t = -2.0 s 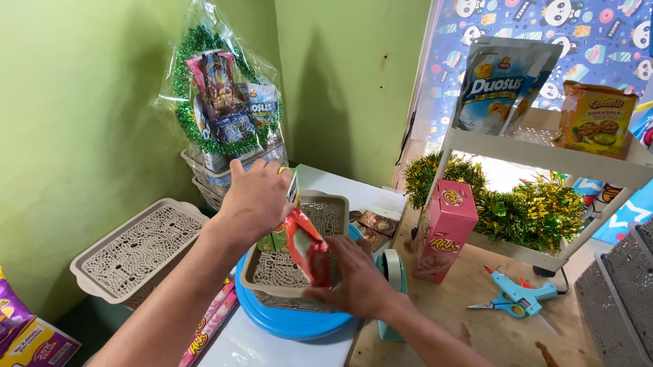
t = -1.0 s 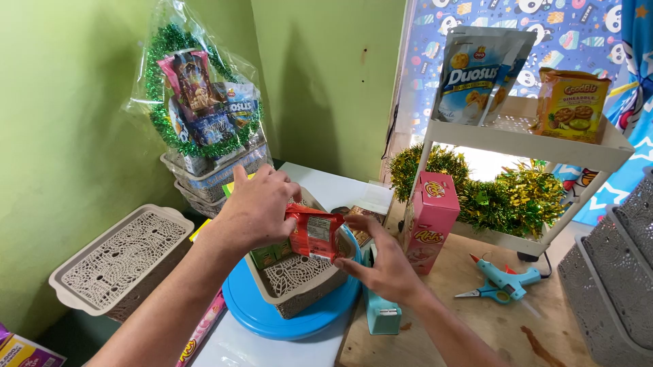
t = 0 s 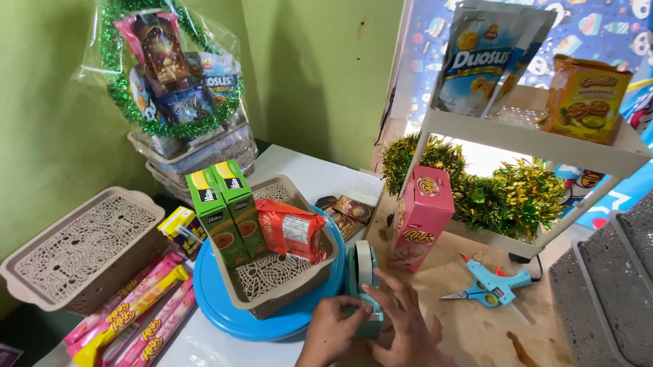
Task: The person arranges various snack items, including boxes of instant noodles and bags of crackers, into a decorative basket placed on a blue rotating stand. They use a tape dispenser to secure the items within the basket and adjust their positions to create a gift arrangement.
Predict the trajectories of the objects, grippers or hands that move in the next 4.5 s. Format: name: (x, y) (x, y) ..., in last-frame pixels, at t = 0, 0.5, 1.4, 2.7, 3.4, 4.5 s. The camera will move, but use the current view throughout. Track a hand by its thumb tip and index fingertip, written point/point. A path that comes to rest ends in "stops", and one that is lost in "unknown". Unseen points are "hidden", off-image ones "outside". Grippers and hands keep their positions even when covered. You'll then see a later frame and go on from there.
strip of clear tape: hidden hidden (367, 325) (273, 292) (318, 305) (290, 278)
left hand: (369, 308)/(368, 313) (368, 315)/(364, 327) (372, 325)/(369, 338) (261, 299)/(258, 284) (303, 312)/(305, 312) (271, 289)/(271, 279)
right hand: (369, 340)/(365, 288) (359, 324)/(363, 285) (366, 321)/(369, 301) (289, 299)/(300, 277) (335, 302)/(341, 283) (308, 289)/(311, 264)

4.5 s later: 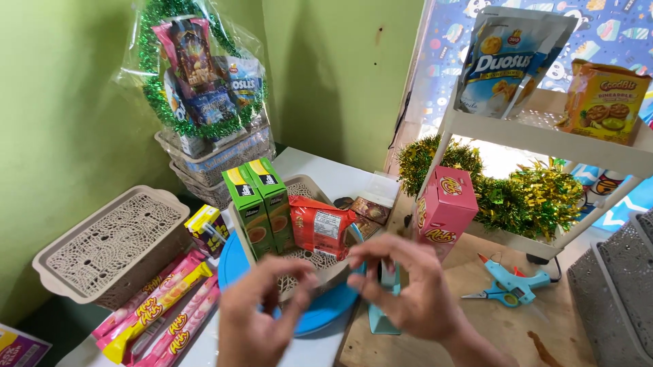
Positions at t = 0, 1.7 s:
strip of clear tape: (332, 271) outside
left hand: (314, 281)/(312, 272) outside
right hand: (349, 281)/(351, 259) outside

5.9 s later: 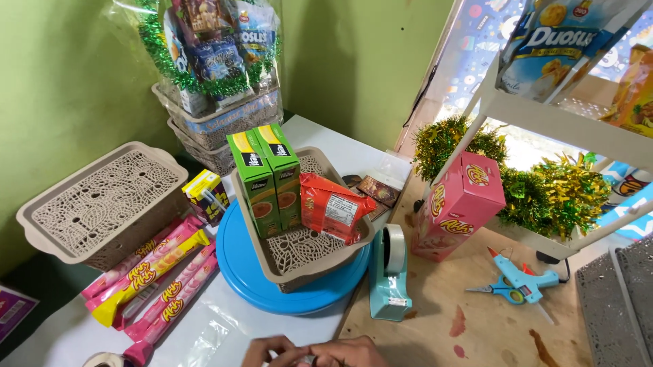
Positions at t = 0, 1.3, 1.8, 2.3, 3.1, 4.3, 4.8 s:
strip of clear tape: hidden hidden hidden (399, 302) (402, 325) hidden (370, 363)
right hand: (317, 362)/(308, 357) (418, 308)/(411, 286) (406, 310)/(411, 285) (405, 310)/(417, 286) (405, 309)/(402, 295) (460, 312)/(387, 315) (376, 357)/(361, 338)

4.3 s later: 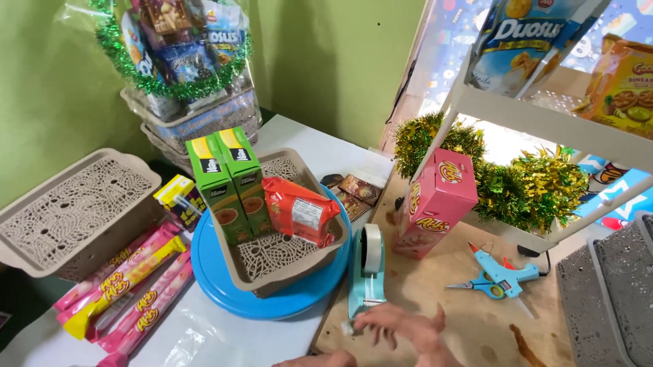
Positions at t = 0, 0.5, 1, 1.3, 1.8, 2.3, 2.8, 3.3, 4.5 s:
strip of clear tape: hidden outside outside (323, 365) (324, 344) (301, 304) (269, 247) (255, 236) (279, 251)
right hand: (433, 314)/(363, 318) outside/(325, 349) (328, 353)/(328, 357) (327, 363)/(326, 360) (342, 343)/(342, 337) (310, 316)/(312, 305) (281, 251)/(287, 249) (278, 242)/(283, 231) (289, 281)/(293, 266)

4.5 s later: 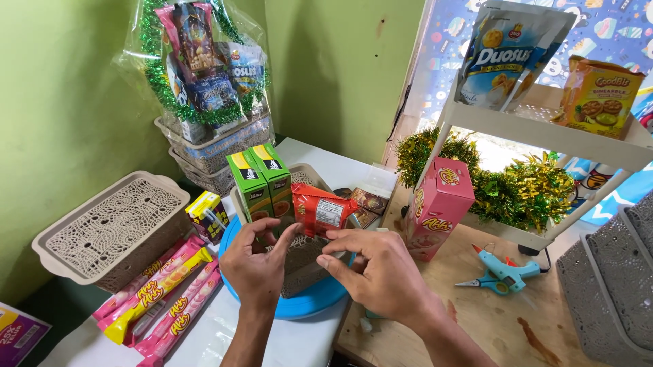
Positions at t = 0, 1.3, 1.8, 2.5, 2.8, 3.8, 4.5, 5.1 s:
beige lace-pattern basket: (300, 245) (300, 245) (300, 245) (300, 245) (300, 245) (296, 240) (293, 230) (289, 233)
red Goodbis cracker pack: (322, 211) (300, 203) (300, 202) (302, 202) (302, 203) (312, 223) (281, 234) (258, 230)
pair of green La Fonte boxes: (261, 188) (261, 188) (261, 188) (263, 185) (262, 186) (258, 186) (261, 177) (265, 174)
strip of clear tape: (308, 240) (290, 212) (287, 211) hidden hidden hidden hidden hidden
left hand: (298, 226)/(279, 222) (291, 214)/(270, 213) (285, 210)/(253, 217) (284, 204)/(253, 169) (285, 205)/(252, 169) (267, 204)/(239, 167) (282, 266)/(256, 228) (278, 273)/(230, 250)
right hand: (320, 260)/(321, 250) (299, 212)/(296, 158) (296, 217)/(297, 160) (305, 217)/(301, 165) (304, 219)/(303, 166) (322, 200)/(325, 167) (318, 288)/(311, 248) (304, 289)/(306, 240)

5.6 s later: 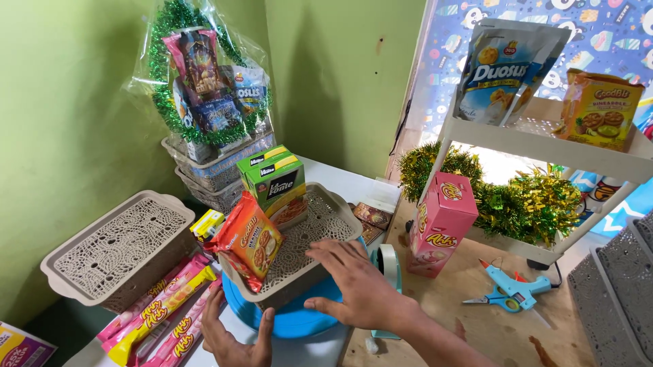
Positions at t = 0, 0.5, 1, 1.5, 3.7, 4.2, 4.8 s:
red Goodbis cracker pack: (248, 240) (239, 226) stops
pair of green La Fonte boxes: (274, 188) (283, 187) stops
orange Goodbis pineapple cracker pack: (601, 110) (601, 110) (601, 110) (601, 110) outside (434, 264) (429, 276)
left hand: (271, 310)/(217, 293) (267, 315)/(239, 298) (263, 322)/(236, 314) (373, 334)/(364, 316) unknown
right hand: (305, 303)/(307, 256) (317, 300)/(320, 260) (357, 322)/(360, 304) (394, 325)/(398, 313) outside (439, 272)/(460, 217) (557, 101)/(633, 62)

